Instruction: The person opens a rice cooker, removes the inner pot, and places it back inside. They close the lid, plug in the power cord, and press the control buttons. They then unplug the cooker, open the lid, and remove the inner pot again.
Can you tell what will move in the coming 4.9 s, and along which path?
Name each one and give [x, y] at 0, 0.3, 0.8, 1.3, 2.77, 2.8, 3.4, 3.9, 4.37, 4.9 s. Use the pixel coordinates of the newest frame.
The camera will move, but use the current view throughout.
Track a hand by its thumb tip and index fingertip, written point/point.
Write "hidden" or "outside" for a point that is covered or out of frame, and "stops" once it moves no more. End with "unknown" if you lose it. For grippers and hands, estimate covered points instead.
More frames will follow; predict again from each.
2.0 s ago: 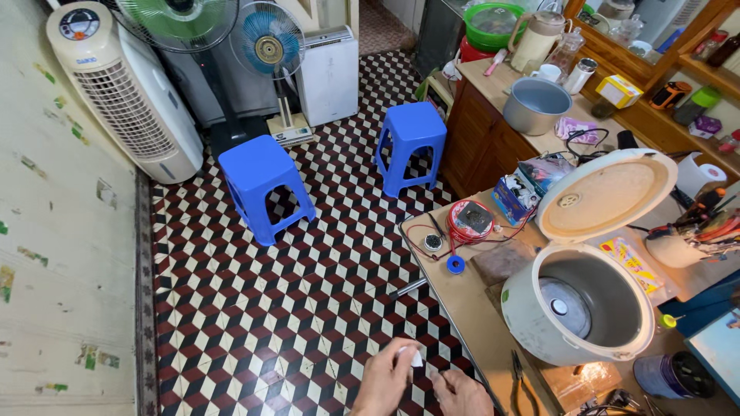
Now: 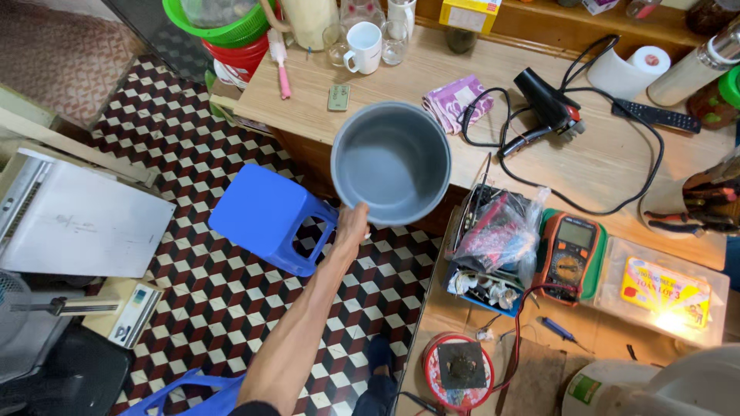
grey metal inner pot: [391, 163] outside hidden hidden outside outside outside outside outside outside
small crumpled white tissue: [367, 232] hidden hidden hidden outside outside outside outside outside hidden
left hand: [364, 205]/[366, 209] outside outside outside outside outside outside outside outside outside

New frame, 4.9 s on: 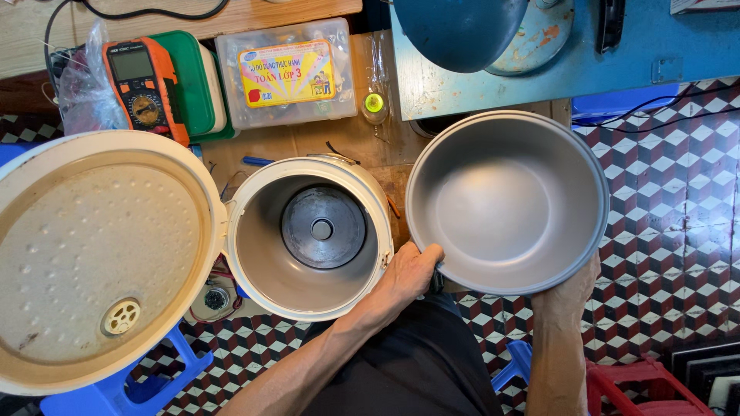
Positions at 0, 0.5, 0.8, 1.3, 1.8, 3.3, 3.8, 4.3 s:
grey metal inner pot: [506, 202] [500, 200] [499, 199] [508, 201] [507, 207] [469, 205] [366, 221] [323, 244]
small crumpled white tissue: hidden hidden hidden hidden hidden [380, 306] [313, 342] [300, 366]
left hand: [436, 250]/[436, 274] [435, 246]/[433, 274] [437, 244]/[430, 260] [440, 249]/[428, 253] [431, 251]/[426, 257] [411, 263]/[410, 263] [329, 291]/[331, 297] [304, 312]/[311, 319]
right hand: [578, 233]/[562, 225] [580, 228]/[558, 216] [567, 228]/[552, 219] [543, 229]/[545, 220] [546, 225]/[544, 219] [563, 258]/[585, 217] [440, 289]/[442, 231] [380, 311]/[386, 236]

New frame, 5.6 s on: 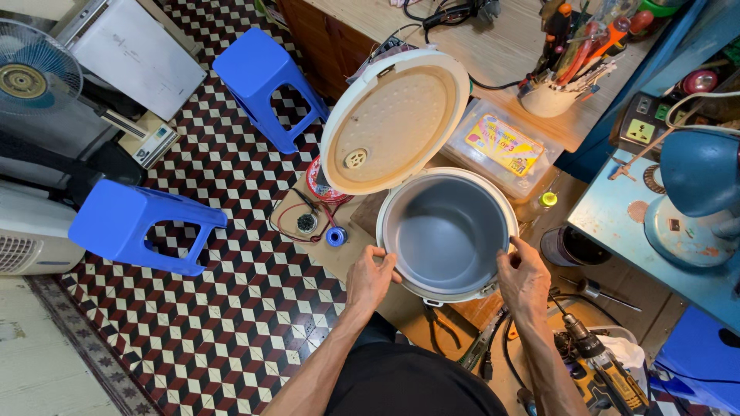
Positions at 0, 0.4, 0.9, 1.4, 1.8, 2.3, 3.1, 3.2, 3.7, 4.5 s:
white rice cooker with hinged lid: [446, 237] [446, 237] [446, 237] [453, 252] [452, 248] [451, 250] [453, 245] [454, 249] [456, 253] [446, 262]
left hand: [394, 254]/[384, 254] [389, 241]/[370, 244] [375, 228]/[364, 232] [357, 179]/[344, 148] [437, 324]/[437, 288] [413, 282]/[390, 258] [425, 301]/[381, 266] [411, 301]/[388, 284] [473, 351]/[492, 356] [488, 265]/[458, 270]
right hand: [501, 252]/[514, 236] [506, 246]/[523, 240] [512, 246]/[512, 246] [547, 285]/[525, 281] [578, 286]/[547, 277] [509, 244]/[506, 232] [437, 220]/[456, 229] [460, 231]/[462, 232] [494, 366]/[494, 348] outside/[518, 414]

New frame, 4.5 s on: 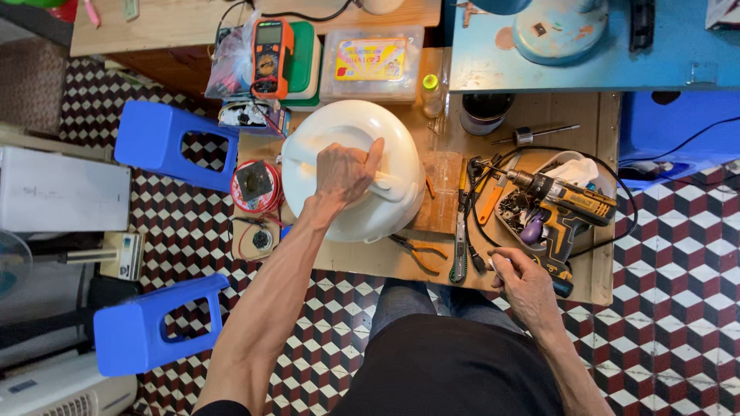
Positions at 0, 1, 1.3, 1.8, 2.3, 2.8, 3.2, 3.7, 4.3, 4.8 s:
white rice cooker with hinged lid: [351, 171] [301, 180] [290, 180] [282, 180] [285, 179] [283, 180] [284, 181] [295, 189] [296, 209] [326, 173]
small crumpled white tissue: [493, 265] [382, 225] [369, 216] [357, 206] [360, 203] [354, 208] [356, 201] [375, 219] [368, 215] [394, 214]
left hand: [380, 148]/[366, 171] [237, 151]/[242, 176] [216, 154]/[218, 187] [207, 157]/[209, 187] [212, 161]/[216, 190] [210, 160]/[211, 190] [210, 165]/[213, 193] [219, 180]/[230, 187] [230, 187]/[238, 196] [250, 135]/[267, 154]
right hand: [497, 258]/[491, 255] [381, 211]/[380, 211] [358, 210]/[361, 205] [343, 197]/[344, 196] [345, 191]/[347, 193] [356, 191]/[347, 199] [346, 195]/[343, 197] [371, 199]/[368, 206] [368, 192]/[360, 213] [399, 189]/[388, 212]

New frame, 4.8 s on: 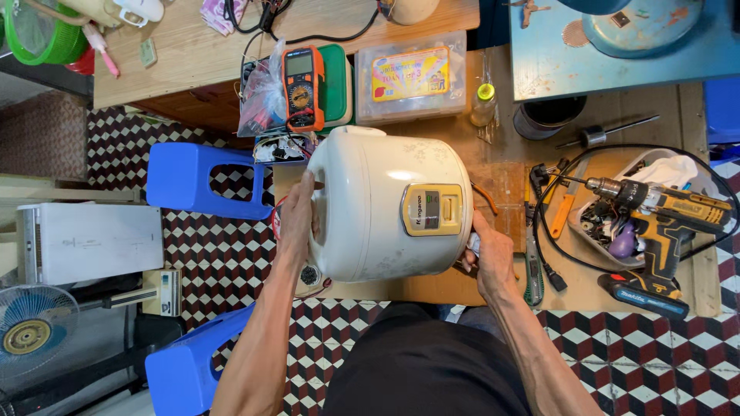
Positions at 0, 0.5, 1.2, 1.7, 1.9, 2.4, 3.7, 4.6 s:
white rice cooker with hinged lid: [390, 206] [388, 194] [374, 190] stops
left hand: [307, 176]/[322, 192] [316, 146]/[325, 170] [313, 138]/[321, 157] [311, 136]/[321, 156] stops
right hand: [476, 214]/[464, 241] [483, 215]/[474, 212] [426, 210]/[436, 223] [423, 207]/[431, 219] [422, 206]/[430, 218] [426, 205]/[433, 213] stops

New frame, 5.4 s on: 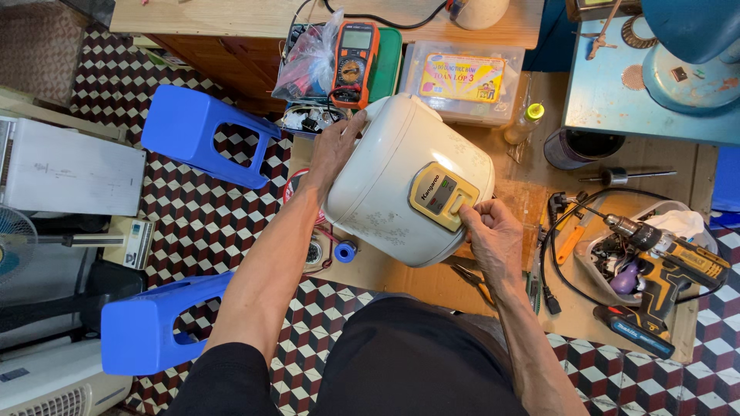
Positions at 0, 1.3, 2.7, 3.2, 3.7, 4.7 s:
white rice cooker with hinged lid: [409, 180] [409, 183] [490, 242] [523, 229] [536, 221] [536, 221]
small crumpled white tissue: hidden hidden hidden hidden [506, 312] [593, 240]
left hand: [361, 114]/[362, 136] [360, 117]/[359, 136] [428, 170]/[418, 177] unknown
right hand: [463, 208]/[467, 216] [464, 210]/[467, 219] [490, 255]/[482, 262] [490, 252]/[482, 257] [525, 301]/[516, 288] outside

